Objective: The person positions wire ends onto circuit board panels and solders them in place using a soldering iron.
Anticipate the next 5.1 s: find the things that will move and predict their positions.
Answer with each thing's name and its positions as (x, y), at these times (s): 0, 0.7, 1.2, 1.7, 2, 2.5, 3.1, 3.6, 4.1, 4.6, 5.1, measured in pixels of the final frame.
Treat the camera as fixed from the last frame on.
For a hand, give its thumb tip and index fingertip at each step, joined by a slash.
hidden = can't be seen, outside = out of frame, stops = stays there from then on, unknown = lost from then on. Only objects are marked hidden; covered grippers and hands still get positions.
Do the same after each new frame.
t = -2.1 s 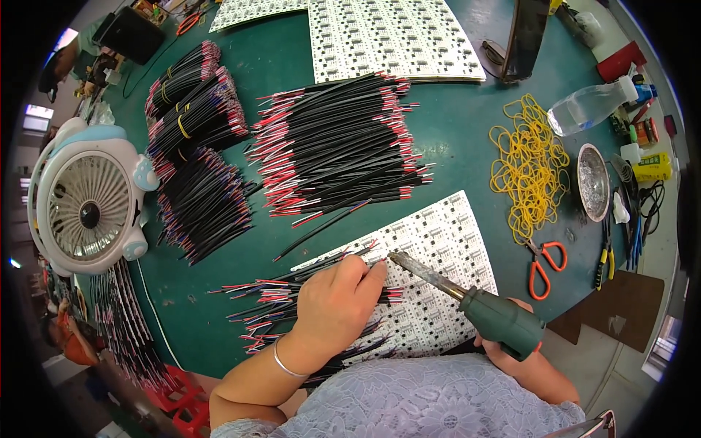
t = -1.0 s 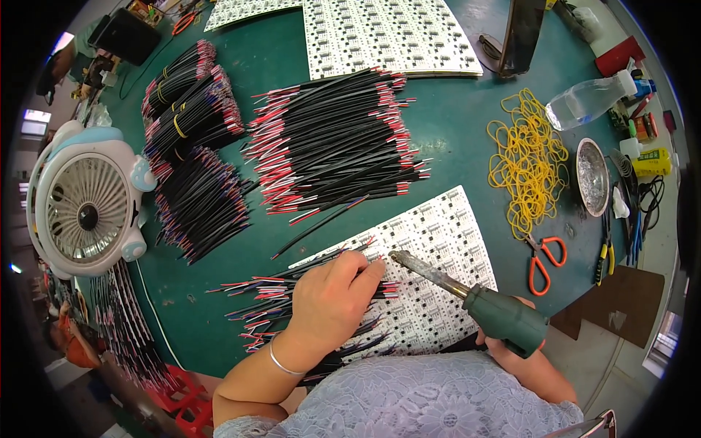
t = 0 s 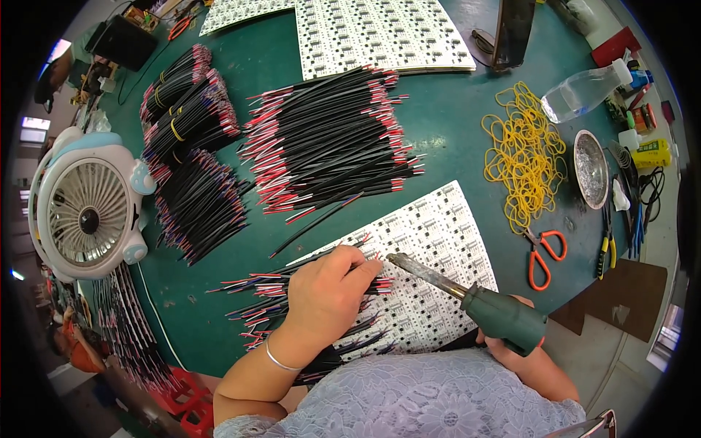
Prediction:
green soldering gun: (482, 303) (510, 292) (508, 292) (492, 305) (496, 302) (504, 305) (483, 313) (479, 311) (493, 313) (479, 315) (490, 315)
small bunch of black wires with red and white tips: (318, 286) (318, 288) (316, 319) (317, 307) (312, 310) (315, 311) (321, 310) (319, 308) stops
left hand: (356, 284)/(375, 267) (353, 294)/(378, 264) (362, 308)/(374, 288) (359, 297)/(375, 278) (360, 297)/(377, 279) (370, 299)/(385, 282) (368, 298)/(382, 280) (363, 295)/(382, 278) stops
right hand: (478, 338)/(479, 313) (501, 334)/(497, 292) (501, 331)/(495, 293) (487, 336)/(482, 321) (489, 337)/(486, 316) (490, 339)/(487, 314) (481, 341)/(479, 331) (478, 341)/(476, 328) (483, 356)/(482, 320) (479, 344)/(478, 330) (483, 354)/(485, 323)

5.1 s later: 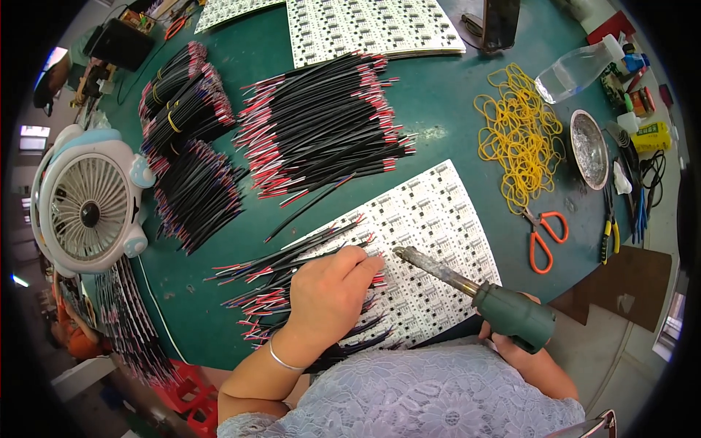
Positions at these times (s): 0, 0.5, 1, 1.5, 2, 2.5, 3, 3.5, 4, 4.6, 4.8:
green soldering gun: (492, 299) (483, 303) (491, 303) (475, 296) (606, 276) (513, 304) (500, 311) (487, 315) (497, 315) (483, 312) (487, 311)
small bunch of black wires with red and white tips: (314, 290) (315, 289) (316, 291) (316, 292) (315, 293) (321, 312) (326, 302) stops
left hand: (359, 279)/(379, 264) (357, 277)/(377, 266) (361, 279)/(378, 265) (362, 279)/(379, 261) (356, 286)/(373, 265) (372, 304)/(385, 282) (369, 294)/(385, 279) stops
right hand: (486, 340)/(486, 307) (484, 332)/(482, 317) (482, 333)/(483, 319) (477, 325)/(475, 310) (583, 304)/(589, 272) (500, 338)/(496, 303) (491, 340)/(485, 326) (484, 338)/(481, 328) (479, 351)/(488, 324) (481, 340)/(479, 326) (483, 344)/(483, 326)

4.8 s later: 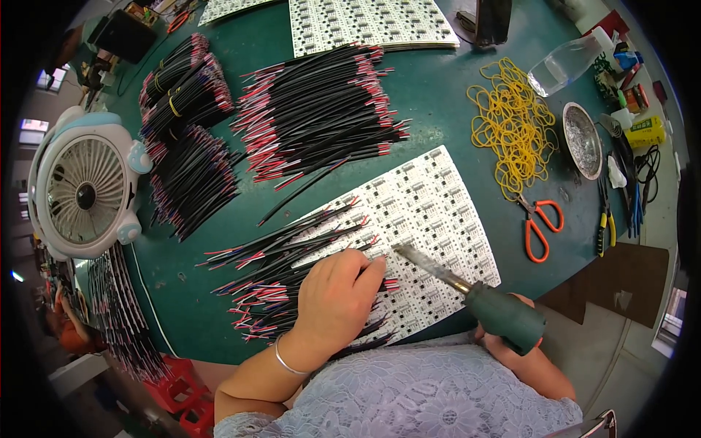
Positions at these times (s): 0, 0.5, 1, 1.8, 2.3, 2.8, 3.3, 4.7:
green soldering gun: (484, 300) (491, 303) (479, 308) (483, 309) (515, 296) (510, 297) (492, 316) (485, 316)
small bunch of black wires with red and white tips: (323, 290) (323, 290) (323, 290) (322, 287) (319, 290) (327, 318) (333, 307) (333, 306)
left hand: (362, 282)/(381, 265) (364, 285)/(382, 266) (367, 282)/(381, 267) (361, 281)/(381, 270) (363, 290)/(382, 269) (365, 313)/(382, 290) (374, 299)/(385, 282) (368, 306)/(387, 284)
right hand: (481, 333)/(480, 316) (485, 336)/(482, 319) (479, 336)/(477, 321) (479, 337)/(478, 322) (505, 333)/(500, 295) (503, 330)/(500, 296) (488, 345)/(486, 327) (488, 338)/(485, 334)

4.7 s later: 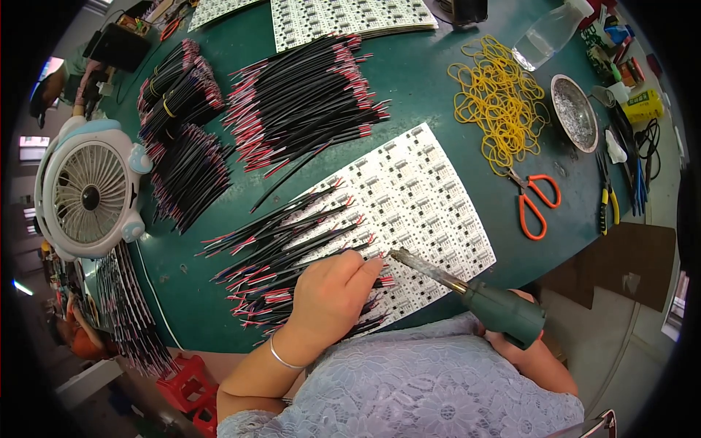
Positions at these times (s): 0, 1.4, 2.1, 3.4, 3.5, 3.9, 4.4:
green soldering gun: (482, 298) (500, 296) (621, 224) (495, 312) (490, 313) (483, 312) (495, 313)
small bunch of black wires with red and white tips: (325, 289) (324, 288) (313, 278) (332, 302) stops
left hand: (361, 289)/(377, 265) (361, 277)/(376, 268) (360, 278)/(376, 267) (368, 296)/(384, 280) stops
right hand: (486, 320)/(482, 316) (481, 335)/(477, 319) (597, 248)/(602, 223) (487, 332)/(482, 324) (478, 338)/(480, 326) (476, 334)/(479, 322) (484, 337)/(487, 324)

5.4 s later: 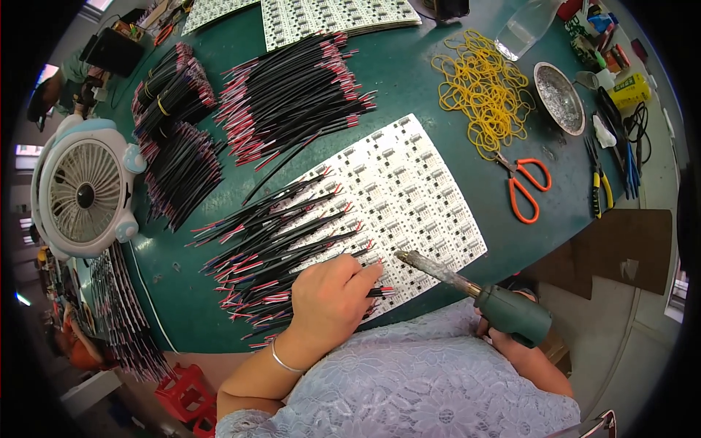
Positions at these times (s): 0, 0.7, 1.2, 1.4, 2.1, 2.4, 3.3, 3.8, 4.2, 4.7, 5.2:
green soldering gun: (493, 301) (499, 298) (524, 234) (525, 231) (523, 279) (502, 308) (480, 314) (487, 314) (481, 317) (487, 318) (479, 321)
small bunch of black wires with red and white tips: (323, 292) (322, 291) (316, 289) (311, 283) (321, 298) (332, 299) (334, 303) (333, 300) stops
right hand: (481, 329)/(478, 318) (482, 330)/(476, 316) (524, 281)/(512, 241) (522, 280)/(514, 239) (510, 322)/(501, 275) (492, 337)/(488, 322) (477, 338)/(476, 328) (483, 334)/(483, 324) (480, 343)/(477, 331) (481, 339)/(481, 330) (478, 348)/(475, 336)

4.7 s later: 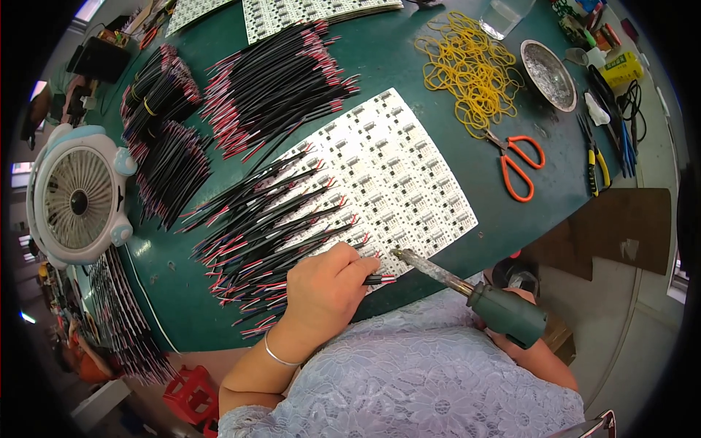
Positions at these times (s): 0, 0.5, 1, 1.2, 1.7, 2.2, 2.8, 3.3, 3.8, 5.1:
green soldering gun: (486, 299) (478, 302) (486, 297) (482, 298) (584, 223) (561, 249) (494, 299) (497, 302) (500, 300) (488, 308)
small bunch of black wires with red and white tips: (324, 284) (325, 284) (324, 284) (325, 284) (324, 281) (323, 300) (328, 296) (324, 297) (318, 290) (323, 288)
left hand: (356, 281)/(372, 266) (358, 279)/(373, 267) (358, 278)/(374, 266) (361, 277)/(375, 266) (358, 279)/(374, 265) (356, 297)/(376, 281) (364, 296)/(379, 282) (361, 295)/(370, 281) (369, 293)/(372, 280) (370, 296)/(386, 278)
right hand: (481, 321)/(481, 312) (478, 331)/(475, 318) (482, 328)/(478, 313) (481, 321)/(477, 311) (574, 252)/(570, 220) (552, 290)/(548, 250) (490, 322)/(486, 311) (488, 327)/(485, 320) (493, 324)/(488, 316) (484, 333)/(483, 317)

